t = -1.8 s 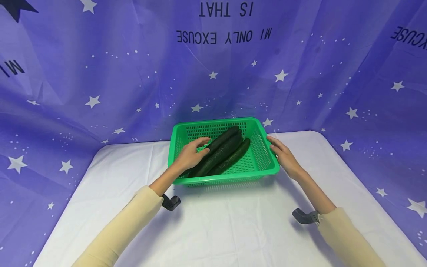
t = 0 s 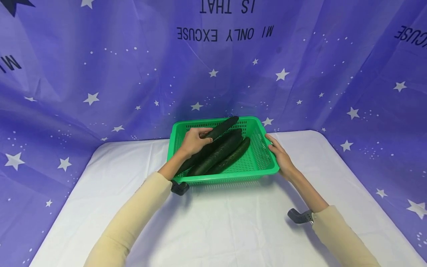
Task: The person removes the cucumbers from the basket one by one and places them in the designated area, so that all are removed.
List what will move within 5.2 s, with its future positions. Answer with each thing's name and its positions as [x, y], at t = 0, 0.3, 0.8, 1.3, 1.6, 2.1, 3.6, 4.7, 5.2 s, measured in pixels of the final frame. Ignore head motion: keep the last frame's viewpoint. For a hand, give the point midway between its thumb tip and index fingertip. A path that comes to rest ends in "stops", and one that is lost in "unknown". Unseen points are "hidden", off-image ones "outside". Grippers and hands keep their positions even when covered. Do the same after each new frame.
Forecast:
dark green cucumber: [206, 143] [195, 132] [156, 143] [142, 165] [143, 173] [146, 179] [150, 177] stops
dark green cucumber: [218, 155] [218, 155] [218, 155] [218, 155] [218, 155] [218, 155] [216, 154] [215, 153] [207, 144]
left hand: [212, 134] [199, 122] [158, 129] [140, 149] [142, 157] [147, 164] [218, 146] [221, 150] [212, 136]

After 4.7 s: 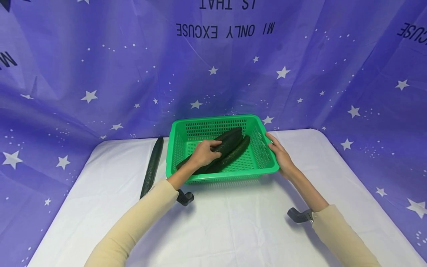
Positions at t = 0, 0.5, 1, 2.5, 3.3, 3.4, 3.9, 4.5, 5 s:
dark green cucumber: [214, 152] [206, 143] [164, 139] [139, 172] stops
left hand: [221, 148] [211, 135] [167, 131] [140, 164] [155, 144] [166, 141] [200, 139] [212, 141] [211, 144]

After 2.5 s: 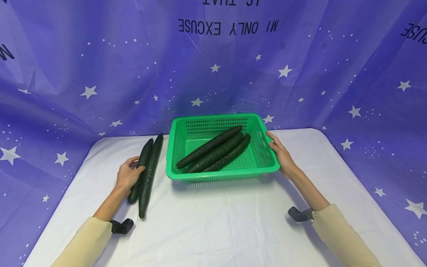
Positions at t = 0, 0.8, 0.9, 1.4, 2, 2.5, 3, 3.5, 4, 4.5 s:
dark green cucumber: [209, 146] [209, 146] [209, 146] [209, 146] [210, 146] [209, 145] [209, 144] [199, 131] [153, 141] [126, 164]
left hand: [139, 162] [155, 142] [167, 139] [201, 137] [213, 140] [212, 142] [214, 139] [200, 125] [155, 130] [126, 150]

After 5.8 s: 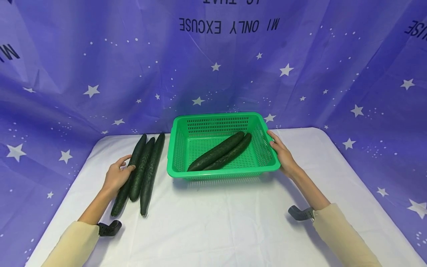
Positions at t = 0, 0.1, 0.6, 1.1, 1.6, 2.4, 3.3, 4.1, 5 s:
dark green cucumber: [216, 151] [216, 151] [216, 151] [216, 151] [217, 152] [216, 151] [180, 135] [126, 160] [116, 173]
left hand: [129, 160] [129, 156] [168, 140] [210, 143] [222, 147] [223, 147] [185, 124] [124, 146] [117, 161]

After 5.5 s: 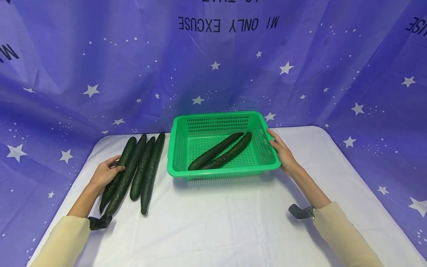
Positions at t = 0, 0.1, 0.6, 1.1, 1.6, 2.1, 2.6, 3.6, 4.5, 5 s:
dark green cucumber: [216, 151] [216, 151] [216, 151] [216, 151] [216, 151] [216, 150] [216, 150] [206, 130] [137, 134] [104, 156]
left hand: [119, 161] [118, 159] [132, 143] [189, 138] [214, 143] [217, 146] [217, 148] [207, 124] [139, 128] [104, 148]

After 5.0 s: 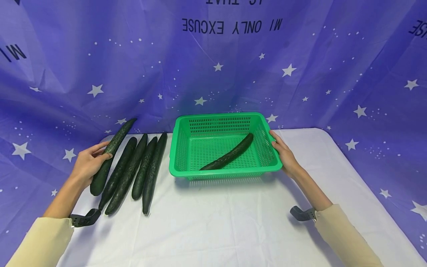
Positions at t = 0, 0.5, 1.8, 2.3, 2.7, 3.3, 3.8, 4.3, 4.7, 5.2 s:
dark green cucumber: [107, 155] [103, 168] [106, 173] stops
dark green cucumber: [232, 155] [232, 155] [232, 155] [232, 155] [232, 155] [232, 155] [232, 155] [232, 155] [231, 153] [224, 144]
left hand: [107, 147] [104, 160] [107, 154] [144, 141] [181, 141] [223, 146] [232, 150] [233, 154] [232, 152] [227, 141]

